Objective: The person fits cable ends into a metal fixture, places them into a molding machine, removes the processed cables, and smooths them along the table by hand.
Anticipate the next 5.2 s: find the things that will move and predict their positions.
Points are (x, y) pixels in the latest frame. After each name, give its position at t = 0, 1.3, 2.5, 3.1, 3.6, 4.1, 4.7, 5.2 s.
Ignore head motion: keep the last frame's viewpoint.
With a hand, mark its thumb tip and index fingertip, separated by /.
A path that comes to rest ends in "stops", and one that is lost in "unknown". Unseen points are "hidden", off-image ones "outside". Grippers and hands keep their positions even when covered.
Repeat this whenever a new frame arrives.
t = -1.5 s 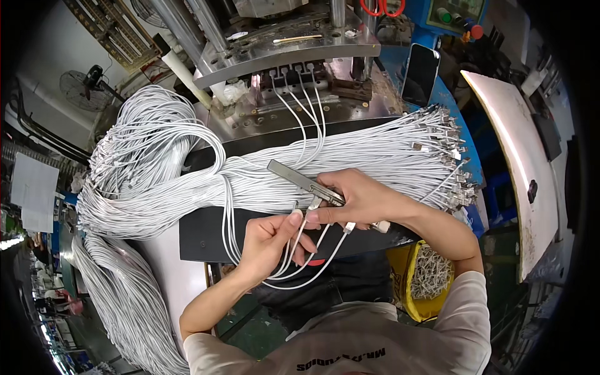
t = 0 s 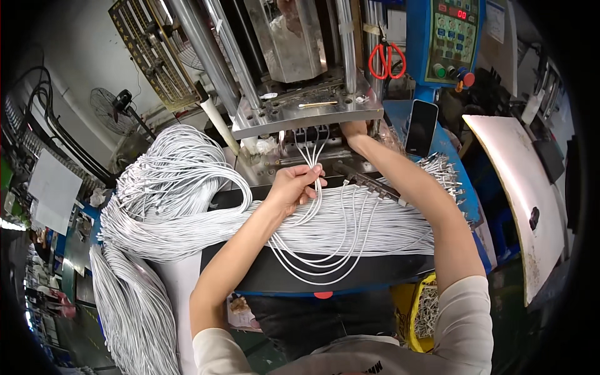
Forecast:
metal fixture bar: (377, 187) (362, 178) hidden hidden hidden hidden hidden hidden
metal fixture bar: (319, 131) (303, 167) stops
set of four white cables: (356, 225) (364, 208) (327, 178) (325, 171) stops
left hand: (319, 165)/(323, 175) (374, 235)/(367, 222) (335, 167)/(308, 129) (283, 317)/(285, 318) (257, 297)/(272, 315) (288, 332)/(307, 317) (247, 360)/(278, 331) (275, 271)/(289, 269)
right hand: (337, 109)/(339, 103) (381, 178)/(394, 182) (329, 145)/(318, 122) (394, 283)/(377, 261) (395, 273)/(373, 257) (395, 279)/(376, 255) (394, 283)/(377, 254) (394, 287)/(373, 248)

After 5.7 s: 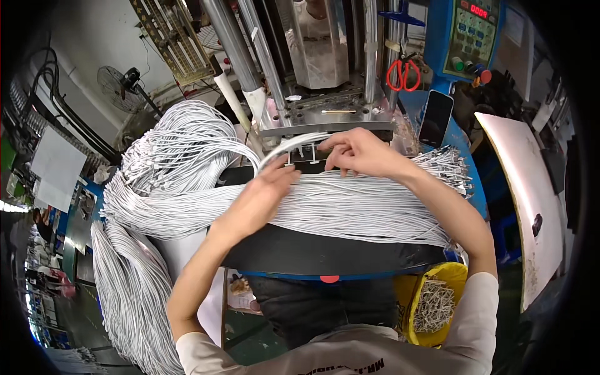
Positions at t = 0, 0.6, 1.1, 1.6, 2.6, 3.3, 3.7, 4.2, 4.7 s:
set of four white cables: hidden hidden hidden hidden hidden hidden (297, 173) (330, 181) (335, 166)
left hand: (298, 195)/(309, 178) (286, 184)/(287, 180) (360, 296)/(374, 283) (420, 272)/(439, 260) (410, 265)/(431, 253) (276, 182)/(285, 172) (287, 182)/(290, 172) (309, 187)/(313, 176) (251, 174)/(248, 162)
right hand: (325, 162)/(321, 155) (317, 150)/(322, 151) (459, 245)/(454, 238) (385, 193)/(381, 181) (373, 176)/(351, 159) (316, 187)/(309, 168) (315, 179)/(316, 172) (364, 186)/(359, 178) (408, 180)/(405, 171)

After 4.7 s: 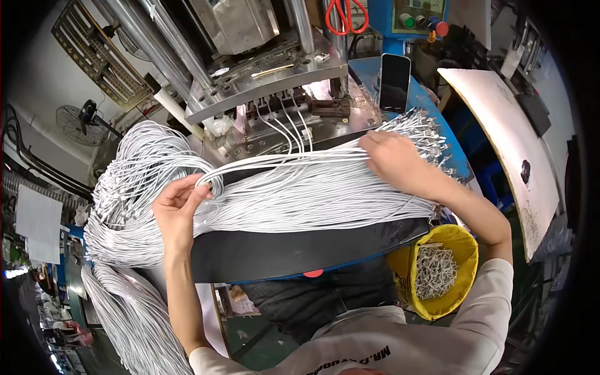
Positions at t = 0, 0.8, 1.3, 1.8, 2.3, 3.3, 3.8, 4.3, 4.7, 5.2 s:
metal fixture bar: (286, 101) (286, 101) (286, 101) (286, 101) (286, 101) (286, 101) (286, 101) (289, 106) (270, 141) (262, 155)
metal fixture bar: (277, 145) (280, 145) (347, 166) (290, 176) (299, 199) (341, 210) (348, 151) (348, 151) (348, 151) (337, 145)
set of four white cables: (295, 136) (295, 136) (295, 136) (295, 136) (295, 136) (295, 136) (279, 145) (282, 136) (194, 176) (184, 161)
set of four white cables: (291, 157) (291, 250) (296, 250) (288, 255) (297, 264) (348, 261) (342, 193) stops
left hand: (202, 188)/(198, 175) (301, 222)/(304, 224) (299, 221)/(303, 226) (297, 223)/(298, 232) (302, 228)/(309, 234) (286, 237)/(292, 230) (291, 142)/(297, 146) (285, 133)/(292, 141) (196, 189)/(200, 188) (217, 159)/(225, 178)
right hand: (373, 155)/(368, 146) (325, 141)/(312, 126) (356, 184)/(355, 173) (295, 191)/(308, 198) (298, 201)/(306, 209) (348, 223)/(355, 203) (337, 131)/(342, 125) (302, 73)/(305, 64) (291, 121)/(300, 115) (351, 152)/(358, 141)

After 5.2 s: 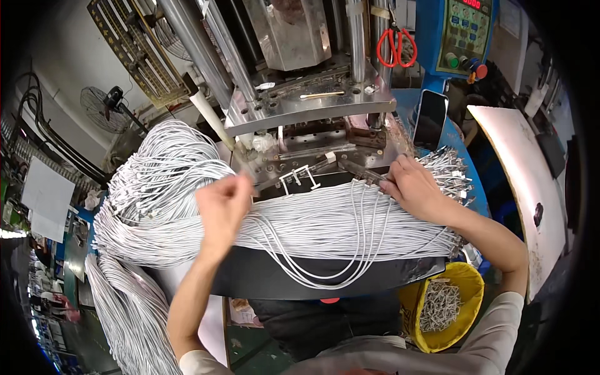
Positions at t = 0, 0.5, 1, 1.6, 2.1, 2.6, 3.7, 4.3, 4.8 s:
metal fixture bar: (370, 175) (340, 125) (334, 127) (323, 131) stops
set of four white cables: (370, 220) (342, 165) (333, 169) (334, 177) stops
white plastic runner: (298, 177) (298, 177) (298, 177) (298, 177) (298, 177) (298, 177) (309, 182) hidden hidden
left hand: (251, 174)/(255, 194) (359, 199)/(351, 194) (336, 149)/(317, 146) (350, 271)/(344, 227) (264, 307)/(274, 318) (266, 298)/(282, 318) (265, 207)/(266, 203) (268, 206)/(264, 201) (224, 204)/(233, 214)
right hand: (381, 183)/(390, 173) (352, 123)/(357, 117) (342, 126)/(338, 115) (367, 204)/(349, 167) (403, 274)/(385, 262) (408, 279)/(384, 257) (332, 190)/(337, 190) (340, 196)/(335, 189) (374, 204)/(371, 197)

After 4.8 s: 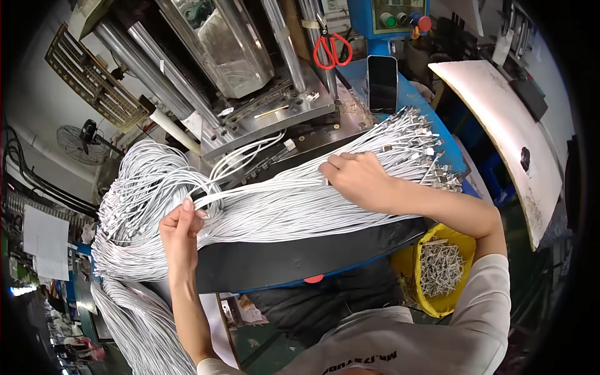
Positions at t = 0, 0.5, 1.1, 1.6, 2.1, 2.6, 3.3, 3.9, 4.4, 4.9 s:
metal fixture bar: (265, 163) (265, 163) (269, 163) (338, 170) (287, 189) (294, 210) (302, 218) (306, 212) (312, 209) (309, 225)
set of four white cables: (272, 185) (318, 231) (301, 260) (299, 261) (290, 268) (295, 275) (297, 274) (299, 275) (304, 271) (311, 275)
left hand: (196, 205)/(207, 213) (322, 231)/(338, 234) (301, 237)/(314, 239) (290, 231)/(306, 237) (295, 233)/(297, 241) (297, 239)/(295, 243) (294, 237)/(296, 239) (291, 236)/(288, 237) (282, 235)/(285, 231) (296, 242)/(300, 240)
right hand: (339, 178)/(334, 172) (337, 182)/(316, 170) (305, 147)/(299, 134) (347, 180)/(345, 167) (284, 202)/(295, 208) (289, 213)/(296, 221) (305, 248)/(297, 222) (304, 245)/(307, 224) (299, 239)/(303, 224) (314, 248)/(324, 231)

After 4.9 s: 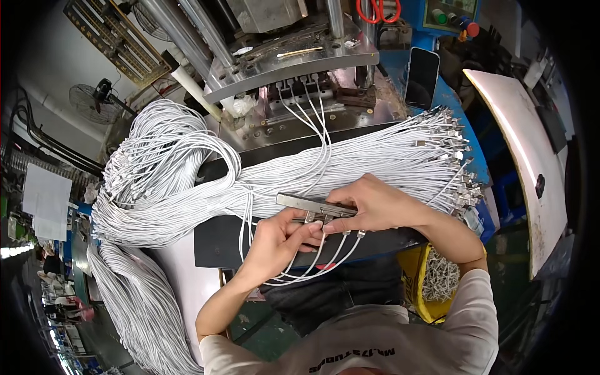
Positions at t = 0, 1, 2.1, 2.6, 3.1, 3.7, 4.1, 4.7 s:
metal fixture bar: (328, 208) (364, 145) (364, 140) (358, 118) hidden hidden hidden hidden
metal fixture bar: (300, 87) (297, 93) (294, 124) stops
set of four white cables: (319, 127) (295, 132) (181, 151) hidden hidden hidden hidden hidden
set of four white cables: (319, 261) (350, 193) (357, 190) (348, 158) (319, 139) (322, 141) (315, 127) (315, 127)
left hand: (312, 225)/(316, 223) (303, 126)/(310, 135) (178, 136)/(183, 152) (368, 189)/(349, 181) (331, 112)/(310, 124) (327, 124)/(293, 94) (357, 223)/(353, 160) (261, 271)/(276, 284)
right hand: (331, 233)/(343, 217) (316, 74)/(321, 70) (388, 148)/(395, 139) (377, 114)/(383, 124) (320, 67)/(320, 53) (311, 105)/(303, 80) (342, 113)/(327, 88) unknown

